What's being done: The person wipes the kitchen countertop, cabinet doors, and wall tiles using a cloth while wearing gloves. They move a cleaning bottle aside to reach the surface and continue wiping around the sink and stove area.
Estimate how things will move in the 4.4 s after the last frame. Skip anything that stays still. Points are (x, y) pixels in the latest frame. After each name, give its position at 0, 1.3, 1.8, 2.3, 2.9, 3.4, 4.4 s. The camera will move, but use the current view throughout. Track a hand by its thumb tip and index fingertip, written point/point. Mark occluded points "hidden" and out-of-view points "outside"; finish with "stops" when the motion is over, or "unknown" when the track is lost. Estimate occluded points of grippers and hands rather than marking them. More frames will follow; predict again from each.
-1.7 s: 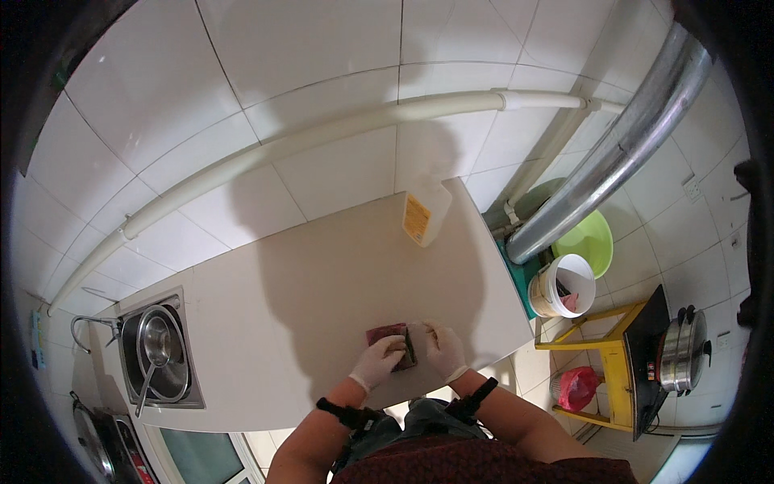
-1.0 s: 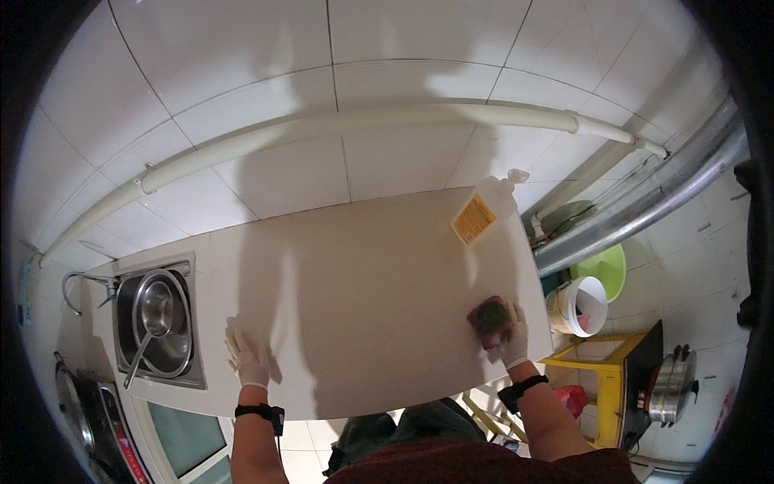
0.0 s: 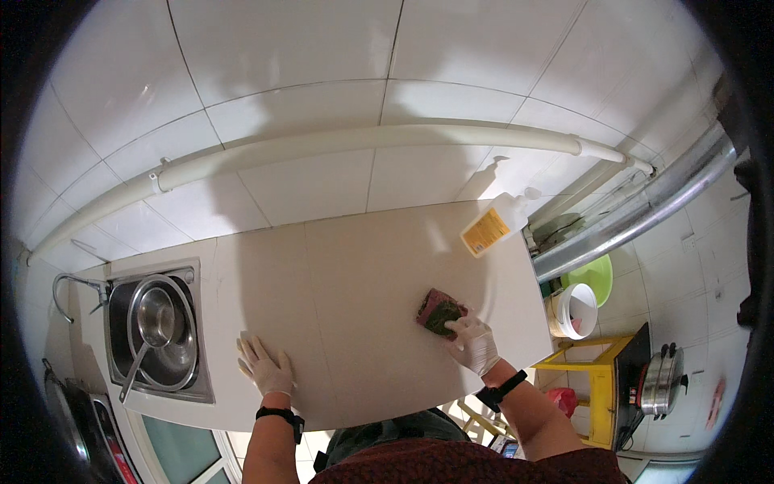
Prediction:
pink and green cleaning cloth: (441, 315) (327, 368) (510, 324) (565, 8) (150, 40) (539, 26) (258, 104)
right hand: (446, 343)/(448, 321) (327, 378)/(315, 358) (508, 320)/(516, 307) outside (141, 73)/(124, 54) (520, 35)/(535, 10) (259, 137)/(247, 137)

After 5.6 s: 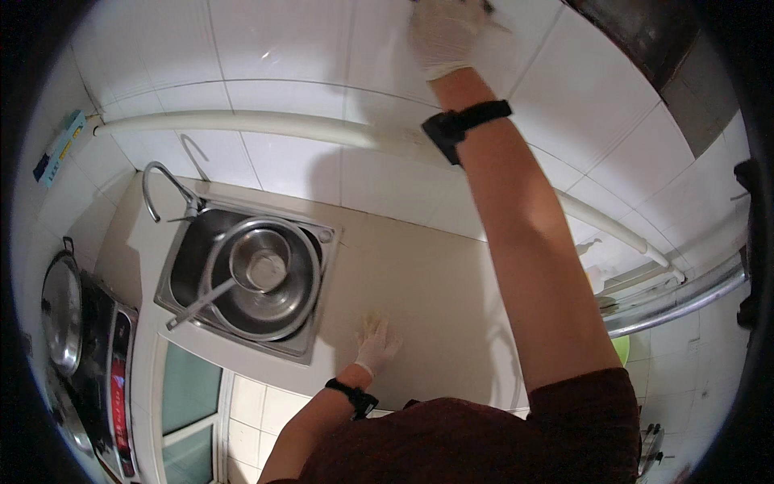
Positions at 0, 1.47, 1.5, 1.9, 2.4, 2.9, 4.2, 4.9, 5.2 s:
pink and green cleaning cloth: (453, 6) (439, 104) (439, 103) (460, 121) (411, 85) (255, 17) (531, 224) (380, 160) (283, 136)
left hand: (395, 338)/(383, 319) (237, 353)/(235, 349) (237, 353)/(235, 348) (235, 354)/(235, 351) (237, 356)/(234, 354) (237, 357)/(238, 355) (223, 346)/(220, 343) (231, 355)/(231, 351) (218, 380)/(219, 370)
right hand: outside (429, 132)/(419, 118) (430, 131)/(418, 114) (448, 143)/(438, 136) (416, 98)/(391, 75) (246, 33)/(237, 23) (522, 219)/(543, 206) (376, 145)/(404, 141) (262, 142)/(275, 122)

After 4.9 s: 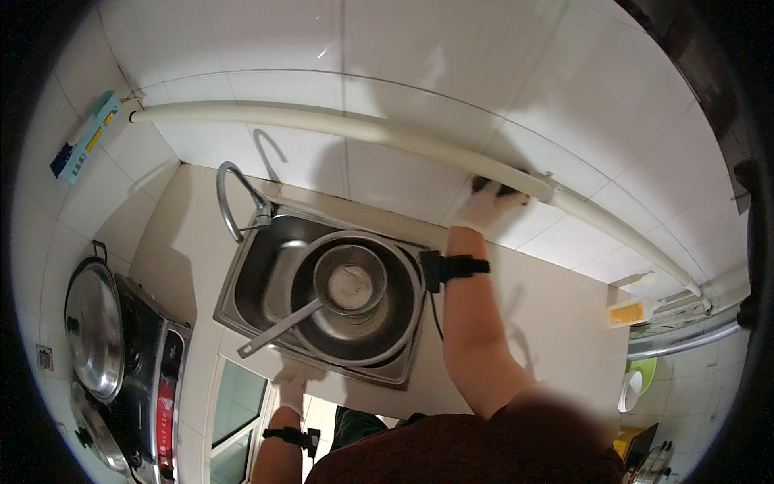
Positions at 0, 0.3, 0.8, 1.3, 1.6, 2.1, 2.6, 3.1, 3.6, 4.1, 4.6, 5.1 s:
pink and green cleaning cloth: (498, 189) (391, 147) (417, 193) (515, 239) (440, 300) (216, 327) (212, 278) (224, 258) (255, 197) (190, 178) (204, 174) (231, 186)
left hand: (297, 369)/(293, 363) (287, 398)/(283, 385) (269, 381)/(272, 375) (274, 406)/(279, 404) (301, 393)/(304, 377) (208, 315)/(213, 305) (223, 291)/(211, 266) (234, 270)/(232, 248) (258, 208)/(260, 187) (189, 185)/(188, 175) (204, 179)/(205, 168) (226, 194)/(231, 182)
right hand: (497, 173)/(522, 172) (362, 150)/(383, 129) (414, 216)/(408, 209) (505, 254)/(503, 251) (439, 300)/(426, 286) (258, 340)/(236, 314) (455, 336)/(465, 319) (450, 339)/(464, 322) (459, 344)/(472, 327) stops

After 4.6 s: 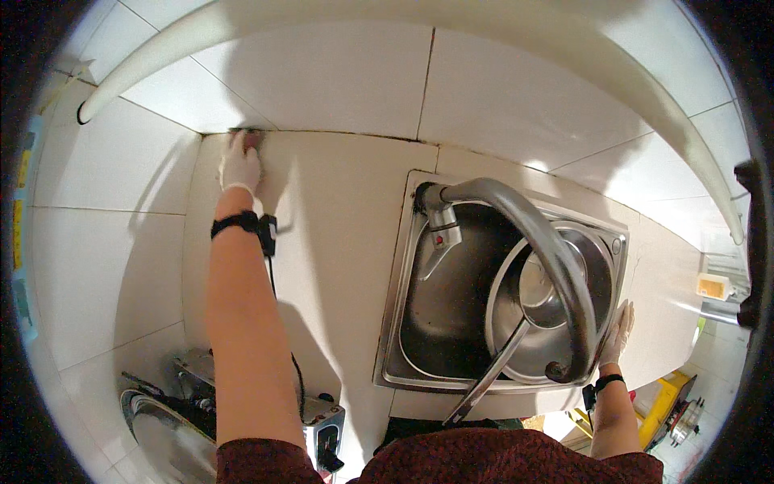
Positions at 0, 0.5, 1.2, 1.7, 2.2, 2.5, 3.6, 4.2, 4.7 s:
pink and green cleaning cloth: (246, 140) (310, 151) (195, 218) (196, 305) (241, 323) (282, 332) (239, 187) (334, 281) (330, 311)
left hand: (250, 149)/(245, 131) (305, 167)/(306, 144) (201, 228)/(191, 212) (208, 307)/(193, 304) (254, 315)/(239, 322) (309, 327)/(277, 330) (253, 196)/(250, 180) (355, 290)/(348, 261) (351, 306)/(332, 282)

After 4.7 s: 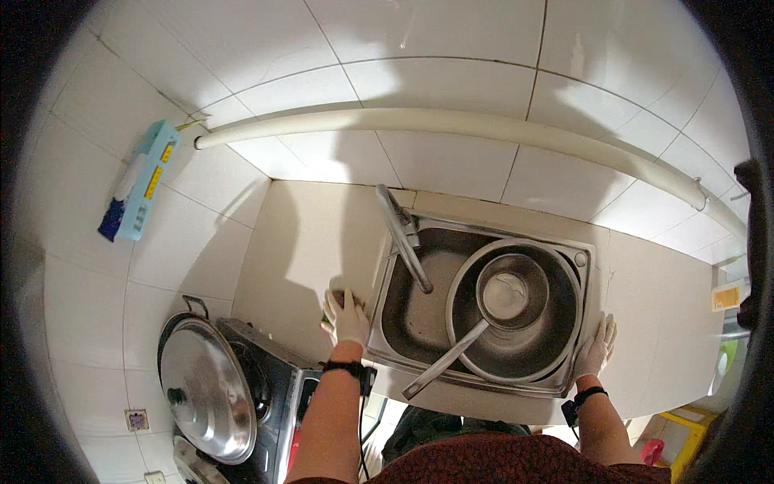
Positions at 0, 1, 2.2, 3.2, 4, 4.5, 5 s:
pink and green cleaning cloth: (342, 307) (348, 280) (332, 457) (472, 398) (578, 344) (593, 243) (619, 362)
left hand: (358, 306)/(348, 287) (357, 290)/(347, 266) (342, 450)/(320, 450) (501, 400)/(486, 383) (587, 355)/(593, 329) (606, 252)/(603, 228) (632, 377)/(636, 354)
right hand: (593, 340)/(605, 317) (595, 336)/(606, 315) (594, 325)/(604, 305) (586, 334)/(590, 317) (648, 381)/(661, 360) stops

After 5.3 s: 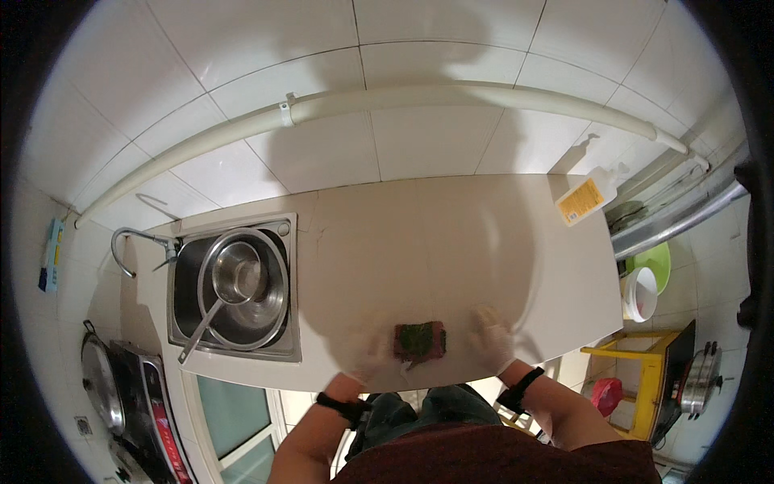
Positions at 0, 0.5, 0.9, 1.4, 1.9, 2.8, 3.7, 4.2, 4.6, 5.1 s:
pink and green cleaning cloth: (420, 341) (421, 265) (577, 285) (427, 301) (544, 304) (387, 359) (228, 358) (219, 350) (222, 344) (185, 336)
left hand: (386, 347)/(382, 321) (334, 362)/(317, 344) (335, 367)/(318, 345) (334, 366)/(318, 345) (335, 364)/(318, 342) (353, 355)/(335, 334) outside outside outside outside
right hand: (462, 342)/(464, 318) (412, 285)/(403, 266) (567, 281)/(570, 269) (409, 321)/(412, 298) (532, 319)/(531, 301) (383, 386)/(369, 370) (227, 379)/(211, 364) (222, 369)/(205, 360) (224, 365)/(209, 357) (186, 356)/(171, 336)

